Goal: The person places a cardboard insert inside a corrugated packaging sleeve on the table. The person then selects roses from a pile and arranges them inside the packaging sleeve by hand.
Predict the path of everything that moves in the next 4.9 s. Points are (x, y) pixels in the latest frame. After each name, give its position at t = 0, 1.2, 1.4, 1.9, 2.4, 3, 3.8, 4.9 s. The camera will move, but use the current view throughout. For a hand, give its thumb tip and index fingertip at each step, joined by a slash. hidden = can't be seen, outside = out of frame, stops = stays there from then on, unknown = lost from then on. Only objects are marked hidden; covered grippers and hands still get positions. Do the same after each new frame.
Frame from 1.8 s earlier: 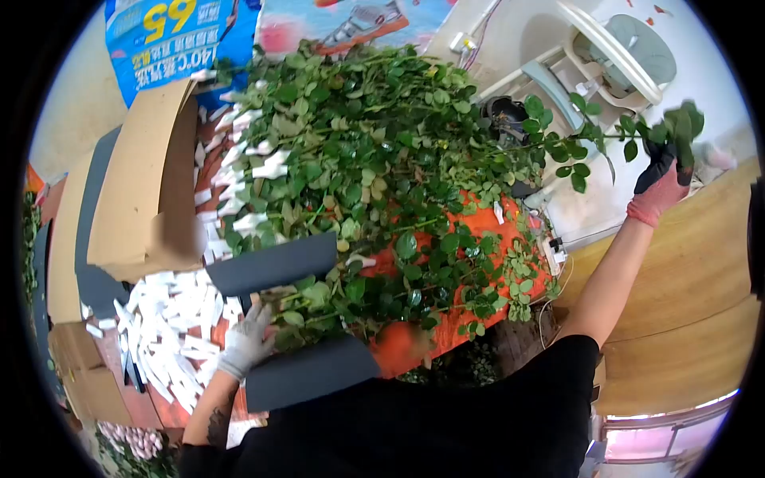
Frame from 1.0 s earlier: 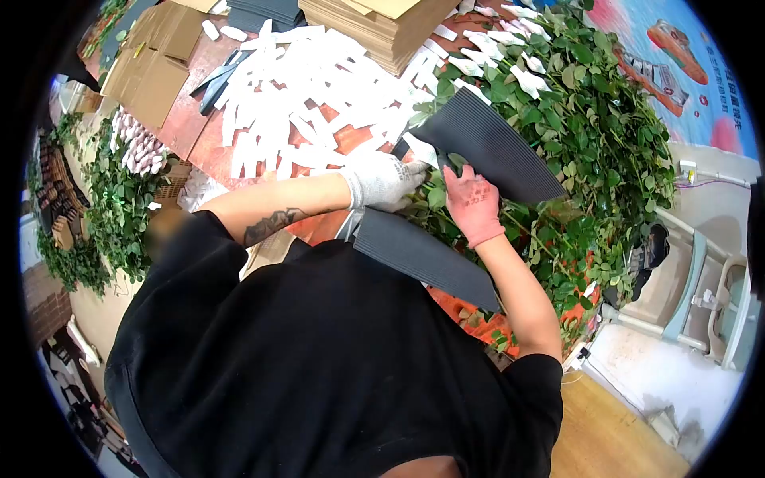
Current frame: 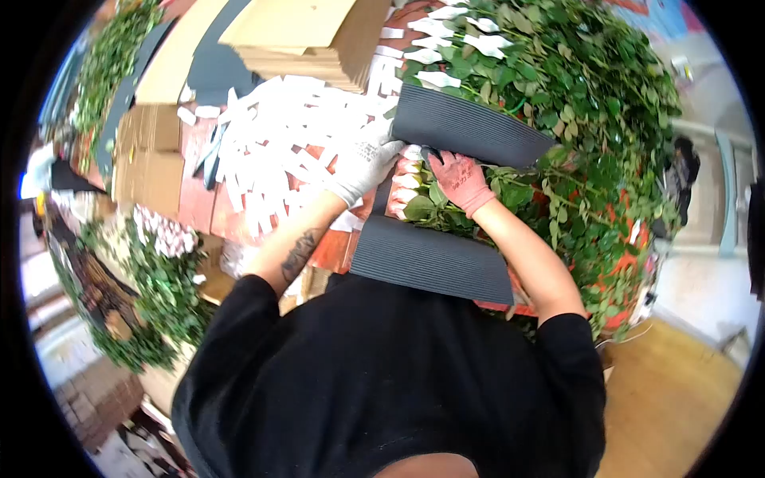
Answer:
pink rose with leafy stem: (496, 173) (483, 183) (483, 173) (490, 171) (482, 174) stops
black corrugated sheet: (215, 62) (215, 62) (215, 62) (215, 62) (215, 62) (215, 62) (215, 62) (199, 25)
left hand: (397, 158)/(403, 150) (356, 154)/(373, 141) (400, 189)/(423, 170) (396, 187)/(414, 171) (392, 172)/(410, 169) (409, 184)/(409, 172) (245, 92)/(251, 83) (191, 60)/(180, 64)
right hand: (440, 168)/(431, 152) (437, 169)/(422, 153) (437, 167)/(425, 152) (439, 168)/(428, 154) (429, 195)/(436, 185) (425, 209)/(429, 195) (443, 222)/(436, 200) (461, 218)/(467, 199)

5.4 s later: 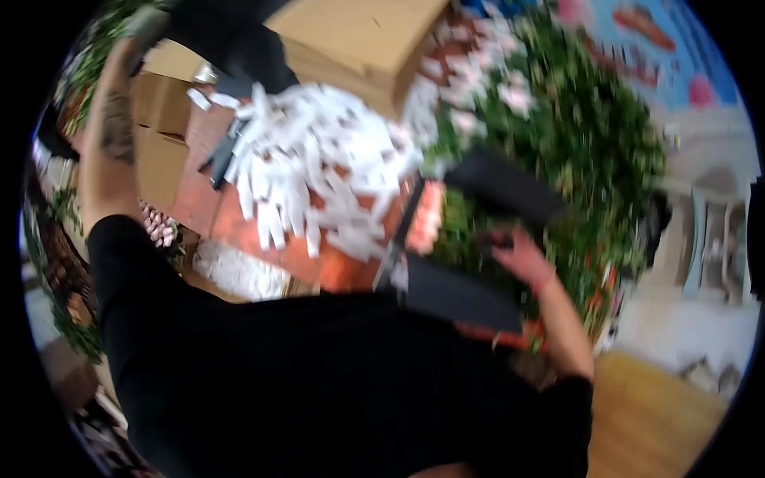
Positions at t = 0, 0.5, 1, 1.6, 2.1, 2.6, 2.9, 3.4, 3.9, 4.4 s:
black corrugated sheet: (227, 30) (633, 171) (499, 196) (481, 189) (479, 195) (481, 195) (480, 197) (476, 186) (484, 192) (479, 193)
small brown cardboard insert: (158, 173) (158, 173) (158, 173) (158, 173) (162, 165) (163, 164) (169, 172) (179, 151) (435, 213) (461, 209)
left hand: (176, 28)/(179, 18) (591, 73)/outside (440, 213)/(429, 217) (390, 220)/(376, 217) (178, 182)/(148, 175) (179, 183)/(156, 175) (179, 192)/(157, 177) (187, 167)/(188, 159) (427, 212)/(422, 210) (409, 229)/(403, 228)
right hand: (491, 251)/(495, 226) (653, 268)/(611, 210) (514, 256)/(528, 239) (442, 258)/(429, 234) (445, 260)/(434, 237) (444, 258)/(434, 235) (443, 258)/(432, 236) (432, 256)/(430, 222) (442, 232)/(447, 198) (473, 221)/(471, 203)

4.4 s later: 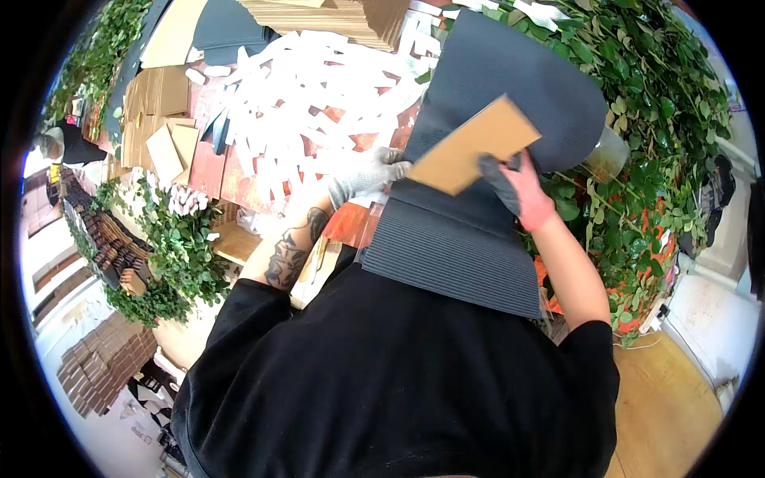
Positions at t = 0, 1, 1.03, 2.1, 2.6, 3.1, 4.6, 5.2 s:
small brown cardboard insert: (473, 146) (450, 162) (450, 162) (452, 169) (447, 160) (445, 160) (450, 167) (450, 167)
left hand: (412, 171)/(410, 170) (410, 171)/(397, 173) (411, 172)/(397, 173) (436, 193)/(462, 173) (403, 161)/(395, 156) (406, 177)/(387, 177) (545, 214)/(561, 174) (691, 160)/(667, 33)
right hand: (487, 161)/(489, 138) (471, 163)/(471, 175) (471, 164)/(470, 175) (446, 110)/(450, 86) (457, 204)/(461, 165) (457, 203)/(456, 165) unknown

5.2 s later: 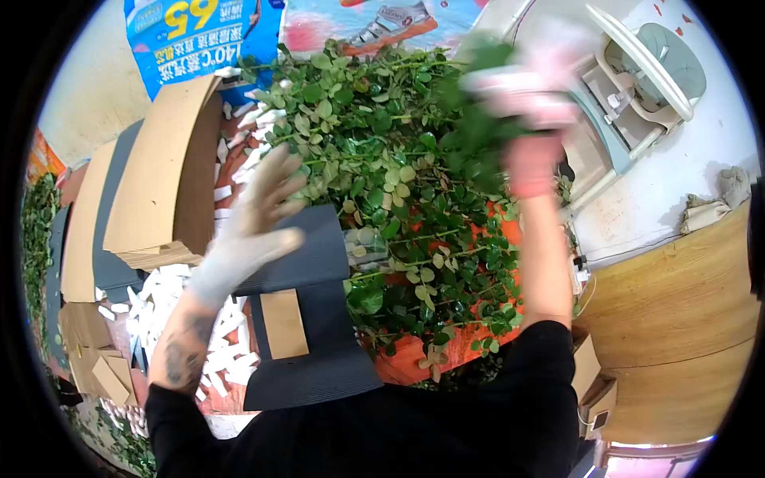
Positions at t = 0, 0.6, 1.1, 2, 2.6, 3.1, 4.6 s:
bunch of net-capped roses: (508, 114) (392, 204) (639, 142) hidden hidden hidden hidden
bunch of three net-capped roses: hidden hidden hidden (322, 86) (343, 35) (357, 136) (326, 37)
left hand: (302, 247)/(283, 160) (381, 249)/(378, 209) (159, 298)/(159, 257) (204, 292)/(211, 276) (200, 285)/(206, 270) (178, 273)/(183, 252) (211, 52)/(230, 47)
right hand: (511, 111)/(534, 88) (394, 202)/(390, 172) (674, 140)/(677, 136) (312, 93)/(309, 81) (356, 38)/(349, 18) (343, 141)/(331, 123) (331, 37)/(323, 13)

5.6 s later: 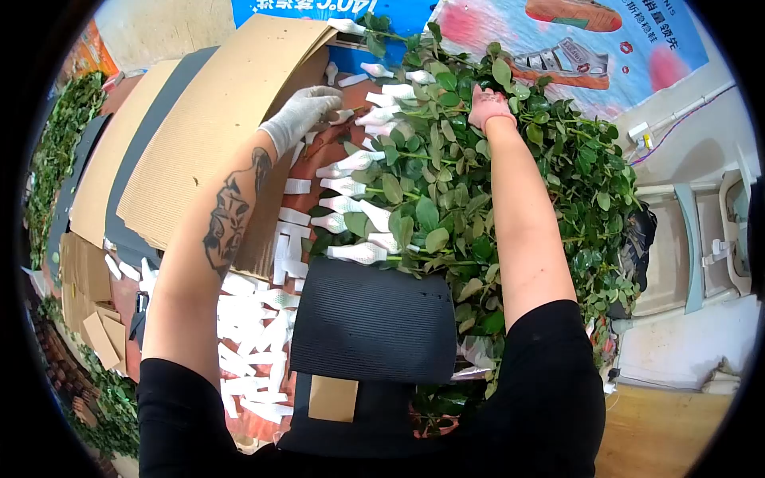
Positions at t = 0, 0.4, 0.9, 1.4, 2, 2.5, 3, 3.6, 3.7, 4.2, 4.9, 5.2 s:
bunch of three net-capped roses: (478, 110) (483, 103) (540, 69) (565, 161) (615, 187) (730, 280) (588, 225) (494, 174) (492, 203) (725, 287) (556, 182) (499, 163)
long-stemmed rose with white net: (418, 48) (418, 48) (354, 22) (372, 39) (380, 27) (404, 19) outside outside outside (189, 10) (227, 110) (209, 150)
left hand: (338, 99)/(341, 97) (339, 97)/(343, 94) (385, 51)/outside (352, 6)/(359, 17) outside (163, 46)/(172, 33) outside outside unknown
right hand: (478, 109)/(477, 86) (489, 93)/(485, 87) (570, 83)/(562, 43) (580, 162)/(585, 115) (625, 168)/(640, 141) (747, 288)/(749, 271) (621, 226)/(641, 177) (502, 197)/(516, 127) (517, 224)/(530, 159) unknown

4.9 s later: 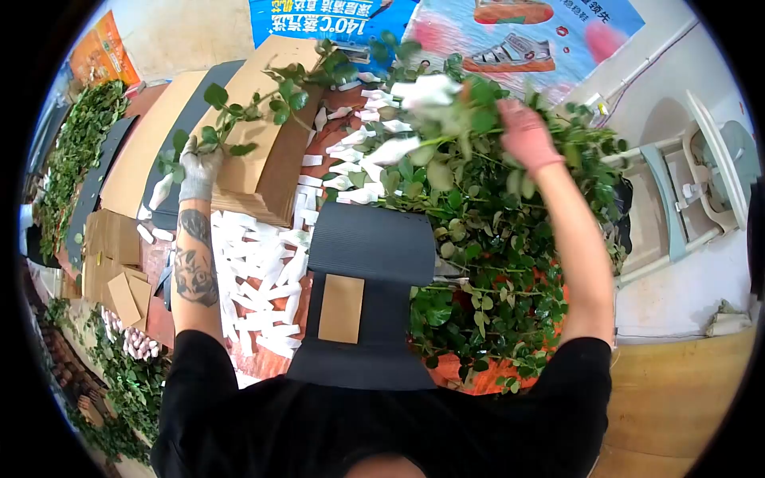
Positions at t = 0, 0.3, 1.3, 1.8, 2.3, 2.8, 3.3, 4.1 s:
bunch of three net-capped roses: (490, 125) (458, 128) (577, 57) (499, 54) (573, 80) (613, 99) (574, 83) (594, 90)
long-stemmed rose with white net: (257, 105) (249, 127) (257, 114) stops
leafy rose with white net: hidden hidden hidden hidden (448, 114) (445, 132) (429, 140) (454, 148)
left hand: (191, 136)/(199, 132) (196, 172)/(210, 167) (418, 140)/(418, 125) (410, 120)/(410, 114) (407, 107)/(401, 99) (406, 130)/(403, 124) (381, 147)/(377, 141) (431, 108)/(439, 97)
right hand: (513, 130)/(504, 102) (482, 129)/(475, 116) (590, 73)/(586, 48) (511, 57)/(500, 38) (582, 90)/(578, 65) (619, 119)/(627, 98) (571, 101)/(575, 78) (598, 101)/(606, 80)

